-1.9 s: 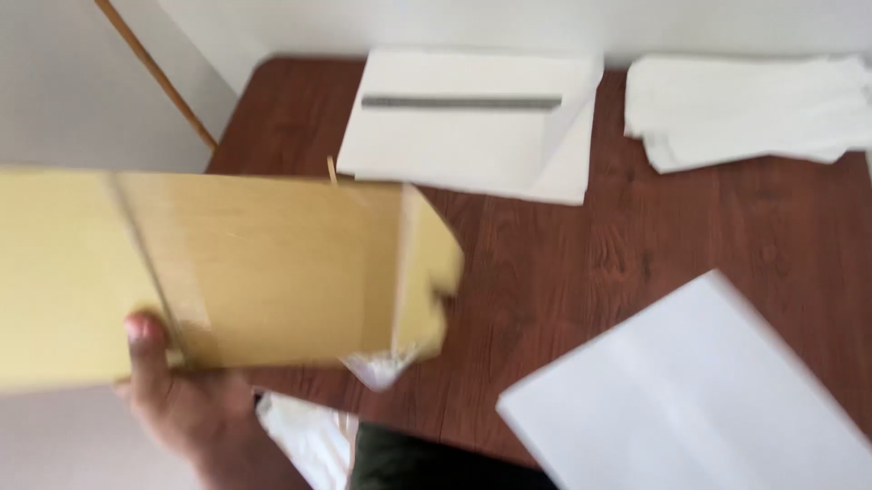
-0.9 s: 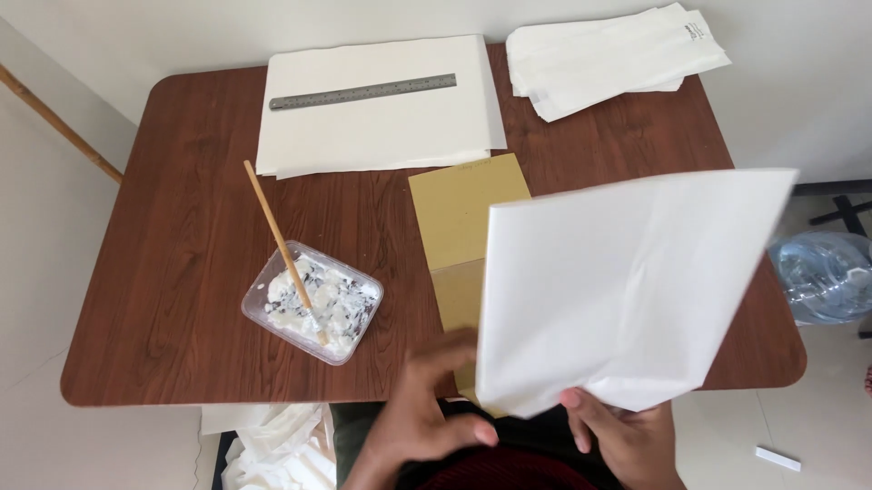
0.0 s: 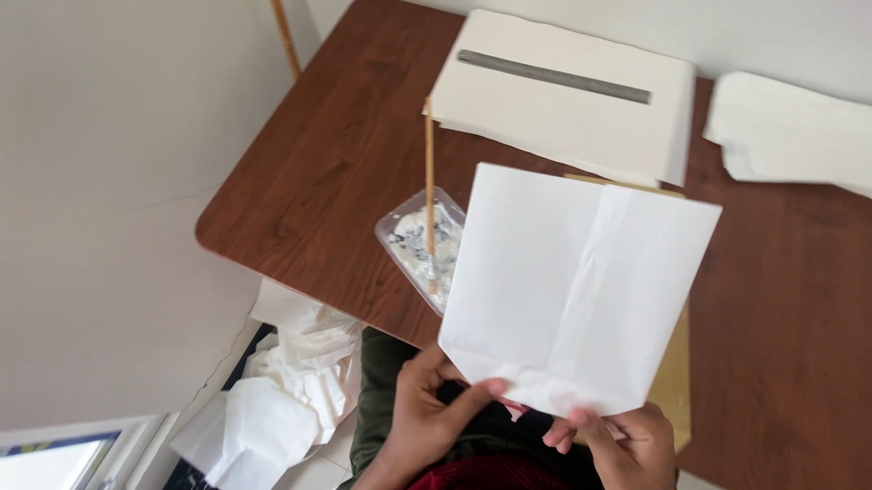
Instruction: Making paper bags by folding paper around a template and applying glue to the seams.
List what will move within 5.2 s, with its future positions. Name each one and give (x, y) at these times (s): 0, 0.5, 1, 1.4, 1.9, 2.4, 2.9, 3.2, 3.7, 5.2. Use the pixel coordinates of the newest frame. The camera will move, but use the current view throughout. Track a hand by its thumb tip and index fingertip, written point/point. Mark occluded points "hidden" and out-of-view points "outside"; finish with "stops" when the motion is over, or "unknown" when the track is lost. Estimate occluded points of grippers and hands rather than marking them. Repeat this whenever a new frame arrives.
folded white paper bag: (572, 289) (331, 140) (350, 129) stops
steel ruler: (553, 76) (553, 76) (553, 76) (553, 76) (553, 76) (540, 70) (600, 32) (621, 2) (592, 57) (620, 90)
white paper sheet: (561, 101) (561, 101) (561, 101) (561, 101) (561, 101) (559, 92) (556, 80) (519, 71) (425, 23) hidden
left hand: (495, 372)/(482, 357) (296, 180)/(256, 150) (355, 131)/(351, 99) (430, 129)/(444, 92) (444, 116)/(456, 105) (445, 115)/(449, 112) (431, 85)/(434, 80) (396, 62)/(400, 53) (310, 23)/(305, 28) unknown
right hand: (575, 409)/(563, 428) (614, 375)/(619, 326) (661, 369)/(677, 326) (659, 176)/(655, 161) (589, 87)/(589, 66) (592, 87)/(592, 62) (655, 56)/(649, 49) (685, 45)/(683, 26) (651, 85)/(645, 74) (513, 278)/(457, 254)

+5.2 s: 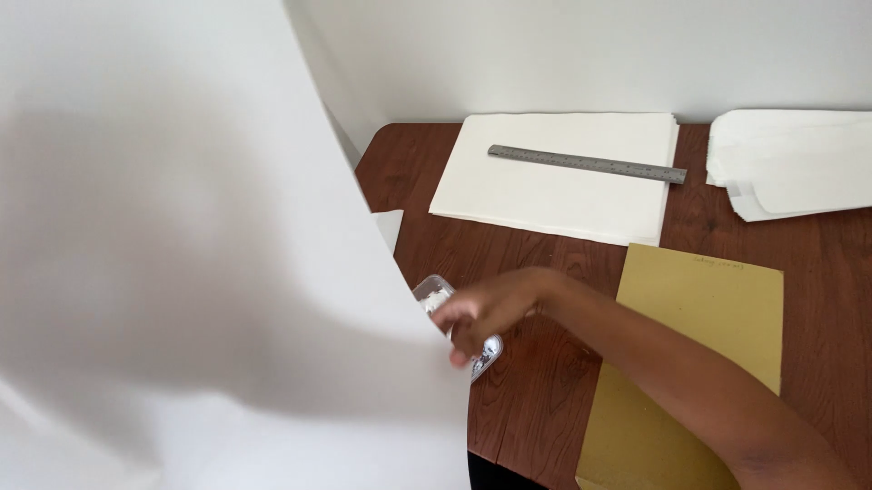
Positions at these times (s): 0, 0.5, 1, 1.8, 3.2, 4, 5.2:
yellow cardboard template: (681, 381) (681, 381) (681, 381) (716, 417) (742, 371) (689, 332) (697, 328)
white paper sheet: hidden (260, 344) (534, 343) (800, 287) (701, 429) (676, 425) (676, 425)
right hand: (451, 370)/(423, 348) (465, 274)/(481, 288) (637, 194)/(647, 219) outside (830, 339)/(829, 341) (749, 408)/(758, 390) (698, 462)/(704, 430)

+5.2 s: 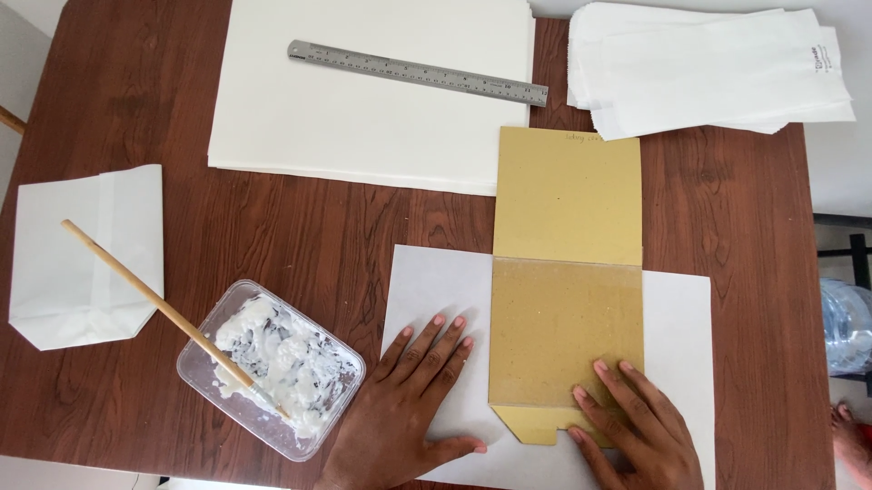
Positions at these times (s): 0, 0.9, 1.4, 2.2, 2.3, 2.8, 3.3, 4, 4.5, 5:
white paper sheet: (545, 374) (545, 374) (545, 374) (545, 374) (545, 374) (545, 374) (551, 374) (596, 388) (609, 396) (598, 386)
left hand: (491, 443)/(472, 337) (493, 444)/(473, 337) (494, 442)/(474, 337) (421, 471)/(433, 443) (410, 470)/(425, 446) outside/(397, 450) (412, 463)/(379, 429) (530, 464)/(522, 438) outside/(619, 449) (574, 429)/(589, 325)
right hand: (576, 423)/(581, 393) (571, 443)/(582, 396) (573, 445)/(582, 397) (577, 450)/(585, 401) (579, 450)/(585, 401) (585, 450)/(585, 401) (583, 455)/(582, 401) (583, 459)/(585, 405) (596, 470)/(613, 400) (631, 465)/(628, 396)

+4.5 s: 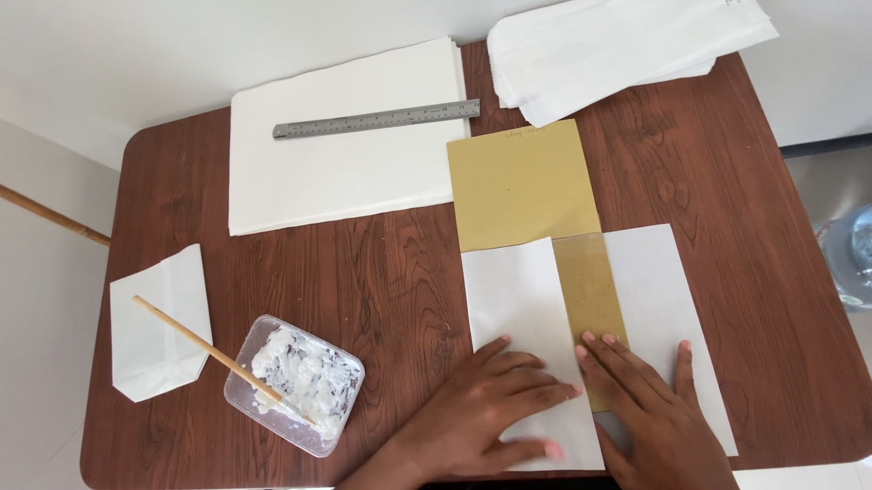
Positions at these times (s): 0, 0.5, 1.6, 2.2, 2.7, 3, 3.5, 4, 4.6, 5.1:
white paper sheet: (586, 351) (586, 348) (582, 347) (567, 340) (571, 336) (568, 338) (569, 343) (570, 343) (589, 340) (589, 342)
left hand: (561, 445)/(575, 388) (548, 384)/(540, 287) (532, 320)/(532, 263) (535, 324)/(530, 264) (534, 322)/(528, 261) (533, 323)/(530, 262) (535, 320)/(531, 262) (552, 321)/(541, 250) (559, 332)/(545, 244) (561, 335)/(539, 242)
right hand: (595, 426)/(582, 351) (623, 414)/(595, 345) (598, 407)/(582, 345) (508, 484)/(503, 425) (508, 385)/(532, 381) (498, 462)/(474, 380) outside/(472, 467) outside/(474, 462) (656, 400)/(652, 347) (659, 383)/(661, 337)

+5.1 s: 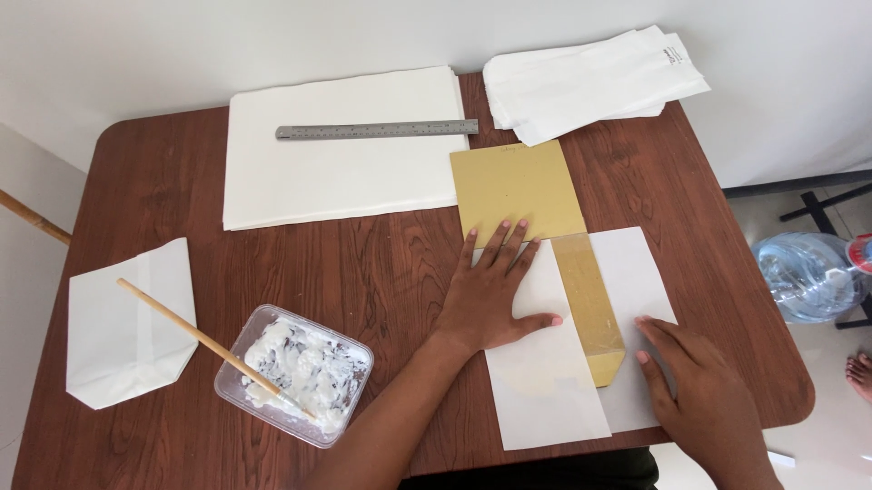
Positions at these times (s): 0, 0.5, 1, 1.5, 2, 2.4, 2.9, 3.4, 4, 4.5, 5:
white paper sheet: (572, 338) (572, 339) (560, 320) (519, 348) (491, 335) (488, 321) (501, 327) (505, 331) (504, 332) (499, 328) (504, 322)
clear plastic glue tub: (294, 376) (294, 376) (295, 370) (288, 315) stops
left hand: (560, 320)/(537, 239) (549, 297)/(540, 238) (545, 319)/(532, 247) (514, 350)/(493, 259) (486, 338)/(454, 259) (482, 326)/(458, 244) (489, 333)/(469, 247) (490, 343)/(478, 252) (475, 308)/(480, 252) (483, 325)/(477, 251) (485, 331)/(483, 262)
right hand: (644, 359)/(642, 321) (448, 328)/(429, 312) (291, 330)/(288, 321) (330, 288)/(337, 275) (523, 215)/(520, 212) (522, 231)/(514, 220) (528, 231)/(517, 220) (527, 234)/(518, 229) (466, 361)/(447, 327) (475, 485)/(404, 443) (455, 468)/(409, 458)

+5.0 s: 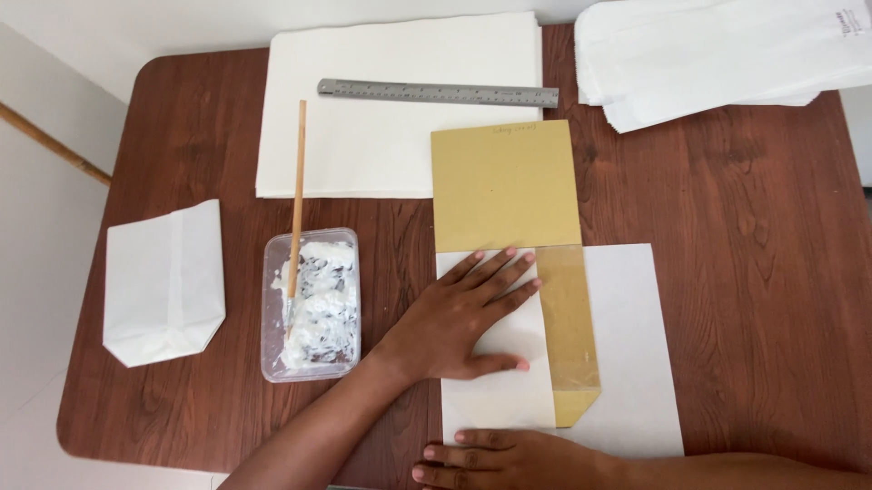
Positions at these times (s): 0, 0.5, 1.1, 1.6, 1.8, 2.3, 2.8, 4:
white paper sheet: (552, 354) (553, 356) (546, 356) (545, 360) (536, 361) (511, 372) (510, 348) (531, 345)
wooden glue brush: (296, 220) (296, 220) (296, 220) (296, 220) (296, 220) (298, 216) (343, 237) (371, 295)
left hand: (529, 366)/(538, 281) (530, 373)/(541, 280) (530, 374)/(535, 266) (529, 379)/(531, 262) (524, 383)/(515, 255) (520, 392)/(514, 271) (531, 382)/(517, 261) (526, 374)/(509, 255)
right hand: outside/(425, 484) (534, 385)/(497, 366) (578, 233)/(552, 220) (565, 238)/(551, 219) (515, 241)/(507, 225) (260, 202)/(310, 212) (302, 235)/(349, 232) (324, 308)/(341, 290)

